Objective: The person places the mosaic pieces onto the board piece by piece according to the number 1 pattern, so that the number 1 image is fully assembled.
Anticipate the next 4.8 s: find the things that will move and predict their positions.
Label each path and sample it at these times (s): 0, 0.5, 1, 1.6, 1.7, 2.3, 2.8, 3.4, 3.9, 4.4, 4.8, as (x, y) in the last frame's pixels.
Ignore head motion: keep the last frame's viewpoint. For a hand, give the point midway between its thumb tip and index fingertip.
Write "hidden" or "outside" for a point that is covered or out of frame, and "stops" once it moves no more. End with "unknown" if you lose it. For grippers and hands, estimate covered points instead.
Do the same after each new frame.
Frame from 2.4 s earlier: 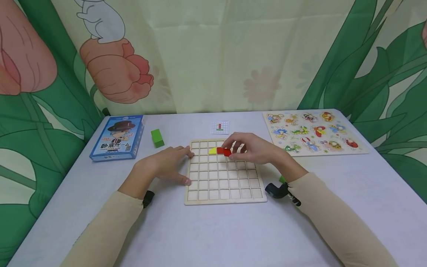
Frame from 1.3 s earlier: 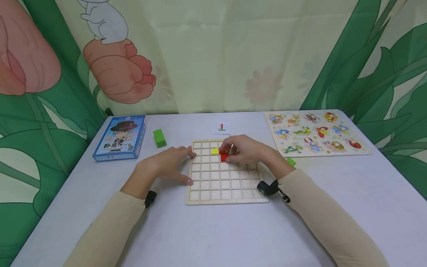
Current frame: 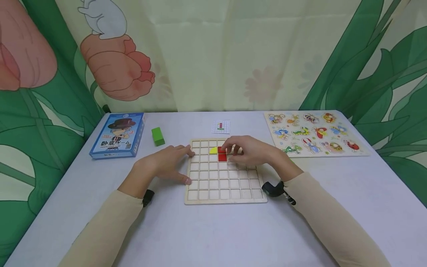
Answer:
red square tile: hidden hidden (288, 176) (288, 176) (288, 176) (288, 176) (288, 176) (288, 174) (289, 174) (285, 166) (279, 160)
right hand: (228, 156) (233, 159) (243, 163) (258, 167) (262, 167) (276, 170) (285, 171) (290, 174) (292, 176) (287, 166) (283, 162)

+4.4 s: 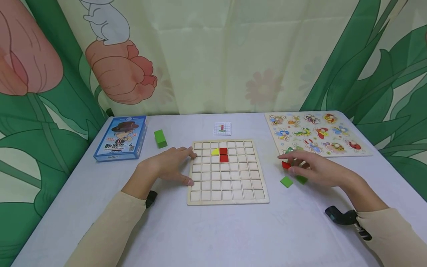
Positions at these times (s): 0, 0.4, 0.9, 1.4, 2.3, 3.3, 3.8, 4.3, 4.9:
red square tile: (286, 165) (281, 160) (270, 155) (256, 152) (235, 151) (225, 160) (225, 166) stops
right hand: (288, 166) (284, 162) (273, 158) (259, 155) (237, 154) (227, 161) (225, 164) (225, 166) (233, 165)

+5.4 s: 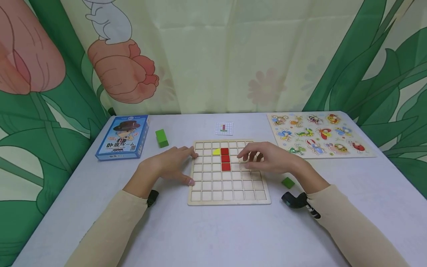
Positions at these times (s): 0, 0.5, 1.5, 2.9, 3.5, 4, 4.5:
green square tile: (303, 179) (303, 179) (303, 179) (305, 181) (299, 174) (293, 161) (282, 161)
right hand: (244, 164) (260, 164) (287, 169) (305, 182) (301, 175) (296, 164) (285, 163)

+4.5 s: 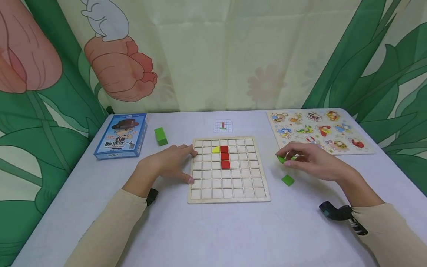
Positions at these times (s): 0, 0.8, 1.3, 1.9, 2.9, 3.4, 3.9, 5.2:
green square tile: (282, 159) (259, 156) (242, 157) (230, 162) (220, 166) (217, 168) (216, 173) (217, 174)
right hand: (285, 161) (261, 157) (244, 159) (231, 165) (220, 168) (216, 172) (216, 173) (227, 170)

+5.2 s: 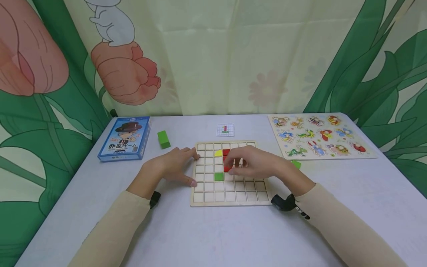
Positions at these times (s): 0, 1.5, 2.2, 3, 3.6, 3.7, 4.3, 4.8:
green square tile: (290, 184) (290, 184) (290, 184) (289, 183) (292, 185) (292, 185) (291, 182) (286, 175)
right hand: (230, 173) (273, 167) (283, 172) (289, 182) (292, 187) (292, 187) (292, 184) (287, 177)

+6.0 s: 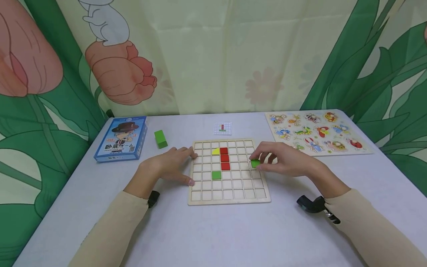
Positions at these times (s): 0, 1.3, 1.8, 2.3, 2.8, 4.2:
green square tile: (256, 163) (228, 168) (226, 171) (225, 175) stops
right hand: (257, 166) (228, 170) (226, 173) (228, 173) (231, 175) (264, 165)

